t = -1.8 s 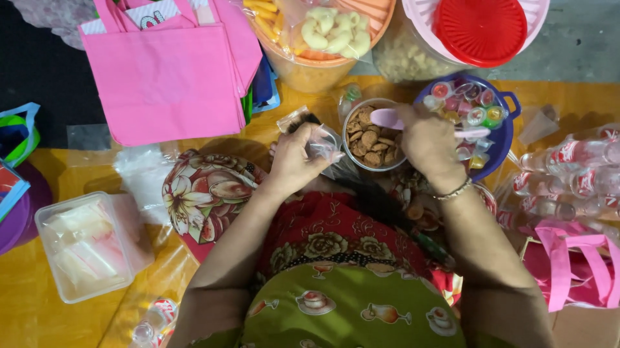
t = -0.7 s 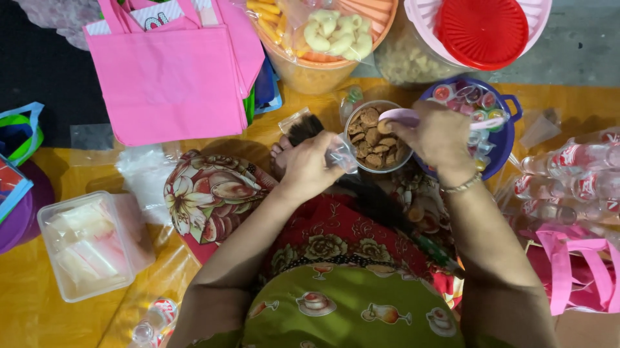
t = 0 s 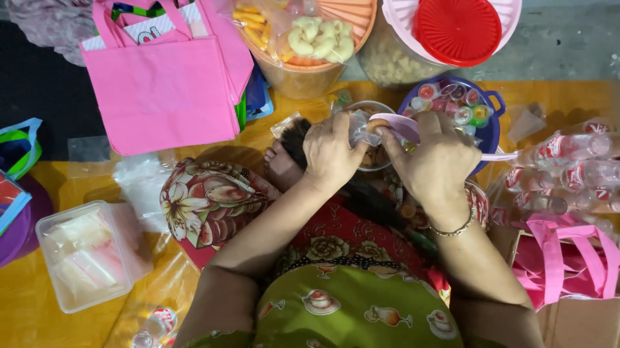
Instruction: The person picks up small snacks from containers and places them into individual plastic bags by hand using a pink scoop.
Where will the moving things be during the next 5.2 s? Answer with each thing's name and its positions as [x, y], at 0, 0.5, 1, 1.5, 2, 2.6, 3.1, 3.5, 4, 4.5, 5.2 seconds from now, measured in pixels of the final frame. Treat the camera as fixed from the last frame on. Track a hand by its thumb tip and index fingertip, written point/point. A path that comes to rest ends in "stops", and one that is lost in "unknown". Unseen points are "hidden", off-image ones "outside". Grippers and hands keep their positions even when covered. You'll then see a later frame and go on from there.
pink plastic scoop: [407, 127] [404, 126] [419, 121] [430, 116] [434, 108] [468, 96] [503, 86] [509, 83] [484, 82] [457, 94] [356, 136]
small clear zip bag: [361, 130] [364, 132] [371, 128] [383, 143] [376, 136] [387, 114] [390, 105] [389, 100] [388, 87] [379, 101] [331, 136]
round brown cookie: [378, 125] [376, 123] [378, 127] [381, 131] hidden hidden [385, 118] [389, 119] [377, 107] [375, 120] hidden
left hand: [359, 138]/[348, 116] [362, 143]/[352, 118] [374, 141]/[360, 114] [379, 165]/[373, 152] [357, 154]/[367, 123] [351, 128]/[357, 119] [358, 135]/[362, 121] [367, 138]/[370, 119] [360, 116]/[365, 122] [353, 126]/[356, 86] [360, 160]/[332, 112]
right hand: [379, 131]/[416, 124] [375, 130]/[410, 121] [390, 137]/[430, 94] [412, 136]/[415, 93] [407, 132]/[413, 97] [418, 110]/[441, 86] [433, 96]/[477, 69] [429, 91]/[478, 66] [423, 95]/[459, 61] [415, 104]/[432, 74] [332, 142]/[357, 118]

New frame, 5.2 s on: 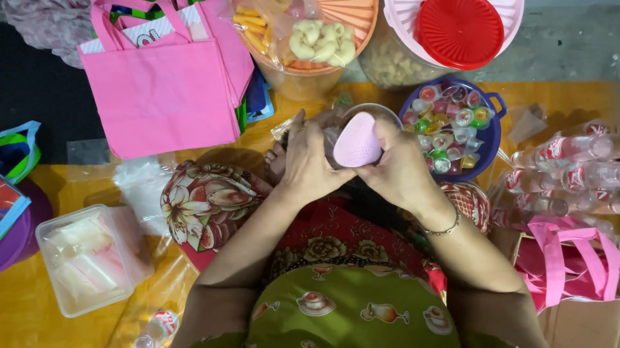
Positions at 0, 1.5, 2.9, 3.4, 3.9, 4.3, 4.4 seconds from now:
pink plastic scoop: [358, 144] [362, 160] [383, 122] [384, 122] [408, 122] [399, 131] [400, 133]
small clear zip bag: [332, 143] [337, 142] [315, 144] [321, 147] stops
left hand: [361, 165]/[334, 118] [343, 158]/[323, 141] [322, 154]/[313, 135] [326, 157]/[317, 138] [326, 157]/[316, 139] [330, 162]/[320, 144] [327, 164]/[320, 145]
right hand: [334, 149]/[359, 125] [341, 156]/[340, 146] [400, 126]/[384, 120] [401, 126]/[397, 123] [427, 132]/[415, 115] [413, 135]/[404, 120] [415, 137]/[403, 123]

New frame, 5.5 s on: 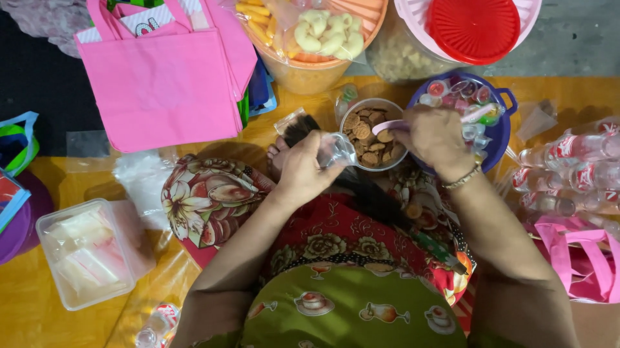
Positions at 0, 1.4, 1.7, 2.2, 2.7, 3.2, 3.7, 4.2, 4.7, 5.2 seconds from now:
pink plastic scoop: [396, 125] [387, 130] [408, 124] [410, 129] [411, 129] [387, 154] [427, 126] [386, 138] [382, 138] [421, 117]
small clear zip bag: [336, 151] [365, 164] [368, 154] [369, 157] [370, 156] [350, 147] [326, 143] [329, 147] [333, 148] [345, 151]
left hand: [346, 161]/[334, 144] [388, 175]/[373, 134] [367, 185]/[370, 173] [371, 186]/[369, 177] [372, 182]/[374, 164] [371, 162]/[349, 134] [348, 154]/[322, 125] [352, 159]/[327, 129] [355, 161]/[333, 136] [366, 163]/[342, 139]
right hand: [395, 139]/[406, 128] [379, 147]/[391, 109] [385, 143]/[402, 105] [391, 146]/[404, 111] [393, 146]/[406, 110] [362, 163]/[369, 133] [429, 132]/[438, 120] [401, 142]/[398, 138] [388, 158]/[397, 143] [407, 124]/[426, 116]

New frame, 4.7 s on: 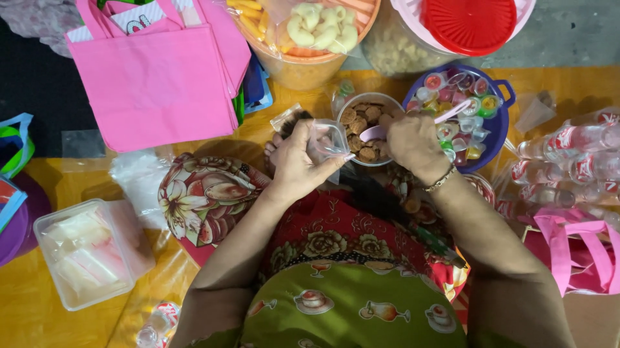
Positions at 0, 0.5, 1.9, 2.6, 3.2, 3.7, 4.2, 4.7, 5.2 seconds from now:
pink plastic scoop: [379, 132] [418, 109] [382, 137] [424, 120] [438, 111] [431, 111] [424, 121] [416, 123] [426, 136]
small clear zip bag: [328, 143] [341, 146] [359, 152] [377, 154] [383, 138] [374, 137] [373, 138] [376, 149] [375, 155]
left hand: [351, 156]/[329, 131] [363, 158]/[338, 134] [371, 158]/[351, 124] [372, 177]/[381, 152] [363, 159]/[364, 137] [358, 133]/[348, 120] [353, 138]/[335, 122] [351, 153]/[345, 143] [370, 152]/[361, 138]
right hand: [385, 153]/[394, 137] [403, 118]/[422, 108] [374, 151]/[385, 111] [400, 141]/[415, 106] [409, 133]/[423, 104] [402, 131]/[419, 112] [396, 141]/[413, 119] [390, 143]/[405, 123] [397, 151]/[414, 129]

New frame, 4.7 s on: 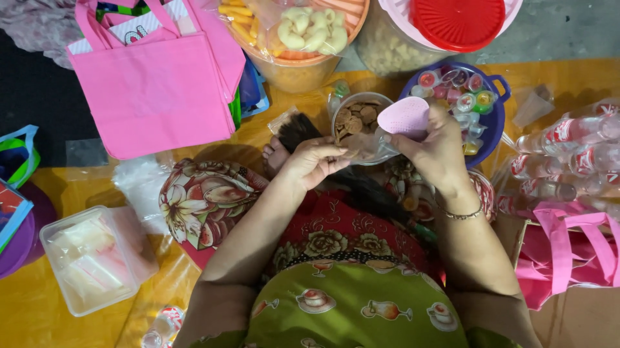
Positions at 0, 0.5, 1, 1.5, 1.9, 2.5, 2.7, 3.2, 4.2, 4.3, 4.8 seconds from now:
pink plastic scoop: [408, 119] [416, 131] [464, 129] [438, 142] [444, 144] [432, 147] [430, 147] [421, 145] [413, 149] [413, 154] [432, 160]
small clear zip bag: [370, 146] [368, 152] [383, 130] [393, 131] [391, 137] [387, 141] [385, 141] [377, 136] [372, 139] [377, 135] [384, 151]
left hand: [346, 151]/[340, 141] [363, 149]/[354, 136] [358, 147]/[347, 129] [369, 160]/[365, 130] [372, 164]/[372, 146] [368, 167]/[366, 157] [370, 167]/[368, 154] [364, 158]/[363, 150] [365, 156]/[364, 123] [367, 163]/[363, 119] [377, 163]/[377, 161]
right hand: [382, 139]/[397, 119] [389, 147]/[405, 124] [412, 150]/[438, 114] [389, 153]/[410, 136] [396, 158]/[415, 136] [388, 168]/[402, 142] [383, 165]/[394, 146] [379, 166]/[392, 136] [373, 163]/[390, 136] [379, 164]/[398, 137] [395, 165]/[414, 144]

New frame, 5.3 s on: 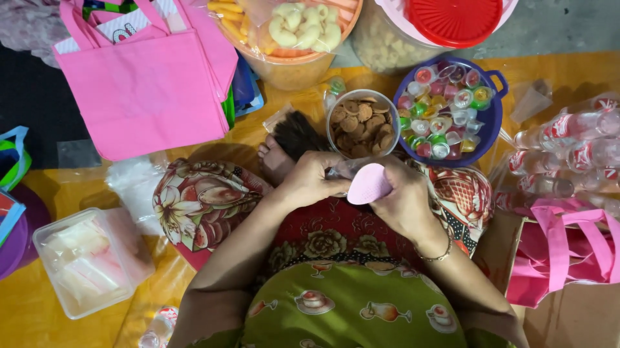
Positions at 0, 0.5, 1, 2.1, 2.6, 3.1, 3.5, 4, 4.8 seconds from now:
pink plastic scoop: [371, 185] [367, 171] [414, 116] [376, 111] [400, 113] [399, 130] [392, 142] [374, 149] [396, 127]
small clear zip bag: [343, 172] [338, 176] [308, 149] [295, 146] [305, 149] [332, 162] [342, 165] [346, 168] [347, 162]
round brown cookie: hidden hidden hidden hidden [386, 105] [382, 129] [366, 146] [348, 155] [342, 173]
left hand: [357, 186]/[353, 176] [346, 204]/[345, 185] [312, 185]/[312, 157] [294, 151]/[299, 143] [309, 156]/[313, 146] [333, 169]/[322, 165] [344, 174]/[330, 168] [348, 172]/[343, 160] [351, 165]/[364, 147]
right hand: [355, 185]/[363, 169] [357, 178]/[362, 161] [409, 125]/[421, 121] [355, 111]/[371, 104] [395, 110]/[407, 123] [391, 133]/[408, 134] [376, 150]/[406, 151] [366, 163]/[388, 152] [377, 146]/[381, 115]

